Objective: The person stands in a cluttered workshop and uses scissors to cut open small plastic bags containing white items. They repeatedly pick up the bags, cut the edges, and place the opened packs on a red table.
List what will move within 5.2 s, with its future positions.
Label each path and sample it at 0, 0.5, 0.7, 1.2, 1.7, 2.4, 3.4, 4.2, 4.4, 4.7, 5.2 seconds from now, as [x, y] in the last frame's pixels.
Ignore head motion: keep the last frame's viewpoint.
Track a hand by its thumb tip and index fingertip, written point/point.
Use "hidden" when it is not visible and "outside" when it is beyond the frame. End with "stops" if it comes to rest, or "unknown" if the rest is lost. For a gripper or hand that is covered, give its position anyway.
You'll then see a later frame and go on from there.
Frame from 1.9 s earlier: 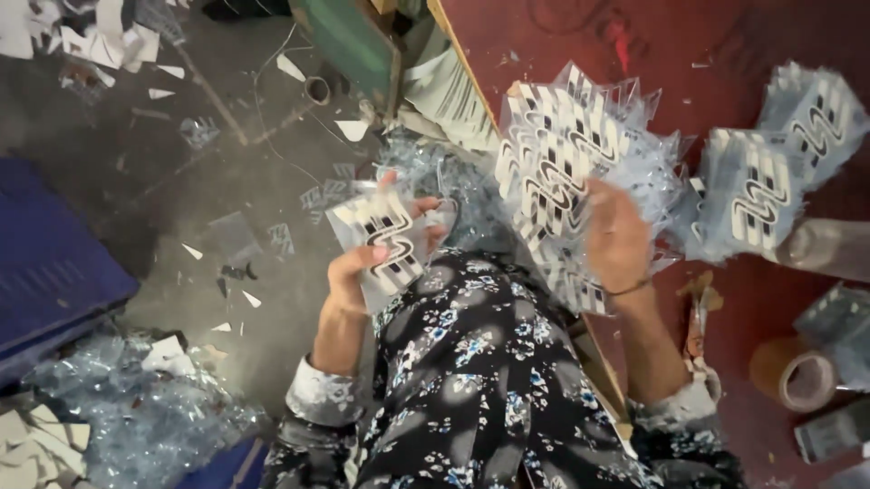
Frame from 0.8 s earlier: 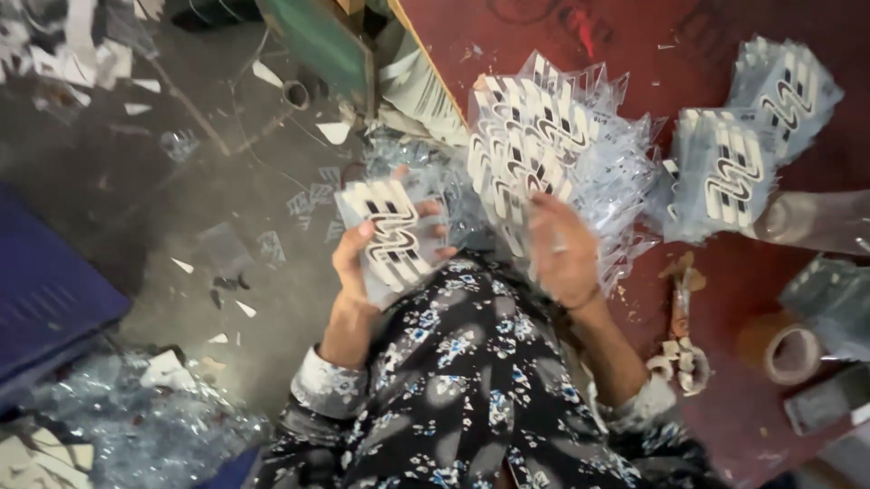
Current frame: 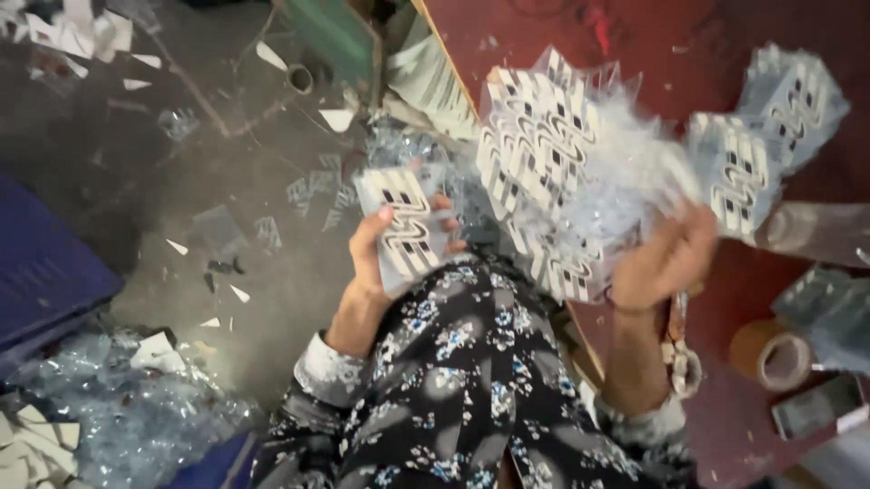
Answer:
stack of printed clear plastic sheets: [405, 231] [422, 247] [425, 249] [434, 236] [417, 229] [454, 248] [436, 238] [465, 253] [442, 266] [439, 244] [453, 234]
left hand: [391, 219]/[426, 178] [404, 236]/[436, 182] [411, 249]/[437, 178] [438, 254]/[452, 184] [396, 249]/[431, 162] [436, 263]/[480, 228] [377, 211]/[460, 170] [457, 246]/[493, 202] [430, 262]/[470, 207] [432, 257]/[459, 177] [438, 235]/[476, 216]
right hand: [625, 234]/[627, 221] [565, 182]/[573, 152] [590, 172]/[598, 147] [643, 211]/[641, 197] [501, 275]/[500, 259] [454, 305]/[453, 216] [816, 296]/[808, 267] [454, 305]/[465, 216] [444, 313]/[430, 233] [555, 214]/[578, 174] [475, 289]/[476, 257]

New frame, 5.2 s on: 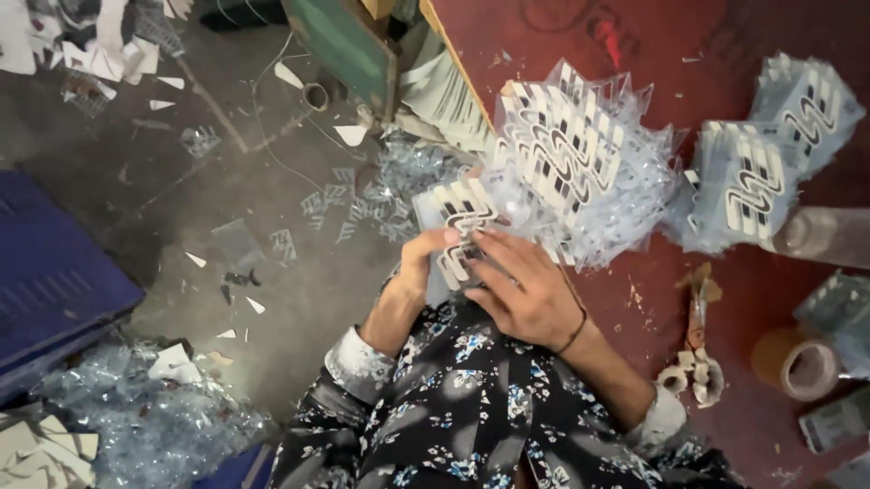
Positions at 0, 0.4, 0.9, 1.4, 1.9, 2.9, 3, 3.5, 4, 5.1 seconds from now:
stack of printed clear plastic sheets: [459, 232] [460, 238] [465, 242] [442, 224] [443, 231] [442, 231] [443, 230] [448, 226] [455, 235] [449, 238]
single printed clear plastic sheet: hidden hidden hidden hidden hidden [552, 169] [552, 173] [685, 143] [541, 221] hidden
left hand: [444, 233]/[482, 216] [439, 242]/[480, 184] [429, 242]/[481, 176] [430, 239]/[453, 160] [431, 230]/[452, 164] [431, 229]/[449, 166] [431, 229]/[449, 165] [435, 226]/[458, 167] [449, 237]/[468, 166] [430, 228]/[466, 176]
right hand: [480, 286]/[483, 254] [499, 264]/[503, 238] [464, 304]/[504, 201] [580, 192]/[597, 171] [550, 200]/[566, 179] [552, 200]/[564, 180] [561, 196]/[563, 181] [662, 197]/[663, 188] [569, 211]/[575, 195] [516, 220]/[518, 208]

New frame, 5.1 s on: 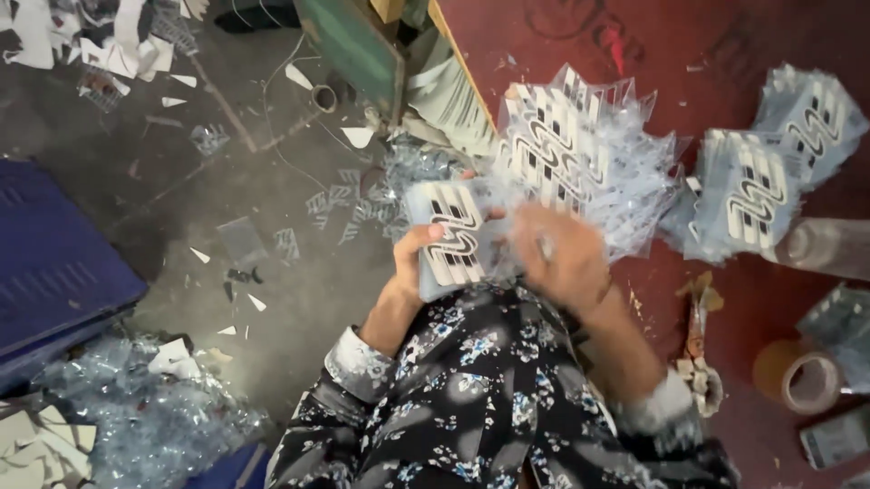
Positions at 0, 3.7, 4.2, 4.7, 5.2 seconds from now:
stack of printed clear plastic sheets: [453, 238] [534, 382] [525, 380] [490, 423] outside
large scissors with cloth-wrapped handles: [696, 346] hidden hidden [644, 394] [610, 382]
left hand: [433, 227]/[470, 176] [533, 425]/[576, 335] [516, 418]/[545, 360] [481, 465]/[534, 382] outside/[618, 486]

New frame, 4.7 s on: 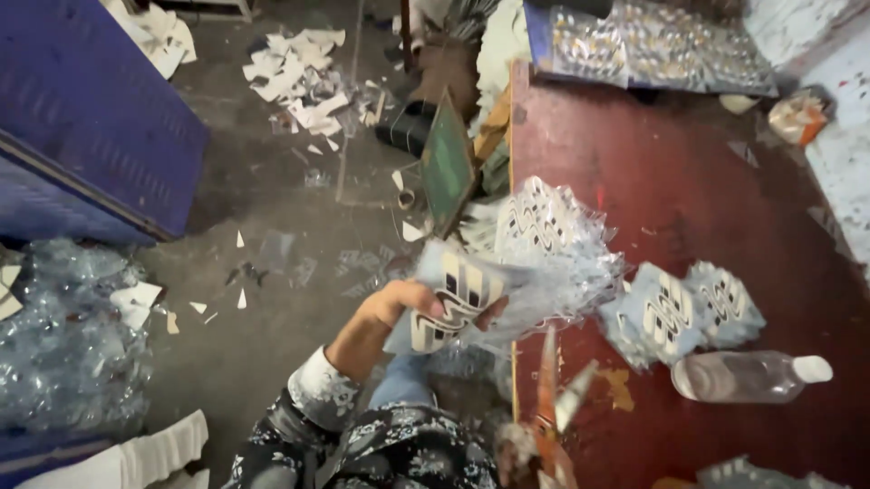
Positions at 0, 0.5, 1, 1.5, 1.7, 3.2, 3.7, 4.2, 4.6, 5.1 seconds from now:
stack of printed clear plastic sheets: [455, 302] [459, 374] [454, 395] [450, 399] [444, 392] [435, 427] [425, 442] [421, 427] [445, 336] [442, 301]
large scissors with cloth-wrapped handles: [549, 414] [523, 445] [536, 460] [520, 452] [513, 446] [494, 485] outside outside [532, 446] [475, 422]
left hand: [436, 312]/[492, 307] [410, 401]/[511, 375] [428, 390]/[459, 397] [450, 380]/[480, 415] [445, 372]/[469, 402] [449, 417]/[456, 444] [434, 438]/[442, 456] [434, 424]/[439, 446] [437, 317]/[464, 336] [441, 268]/[448, 293]
right hand: outside/[504, 474] outside outside/[508, 449] outside/[493, 421] [475, 476]/[507, 428] outside/[488, 456] [509, 486]/outside [496, 476]/outside outside/[493, 467] outside/[455, 415]

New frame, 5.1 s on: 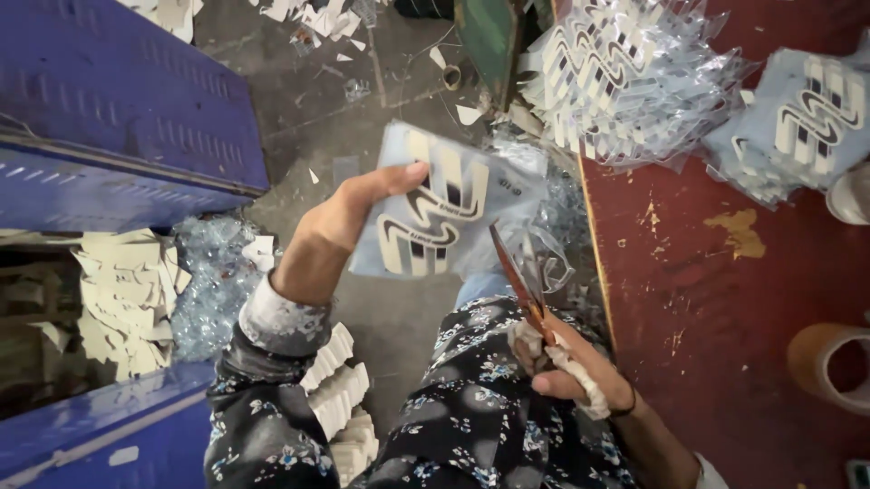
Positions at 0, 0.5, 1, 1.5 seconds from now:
stack of printed clear plastic sheets: [438, 206] [450, 213] [448, 231] [440, 251]
large scissors with cloth-wrapped handles: [533, 310] [521, 312] [532, 298] [522, 326]
left hand: [414, 172]/[445, 191] [442, 178]/[481, 189] [413, 201]/[451, 214] [391, 211]/[431, 221]
right hand: [539, 387]/[514, 306] [549, 387]/[506, 339] [521, 379]/[510, 286] [509, 406]/[507, 313]

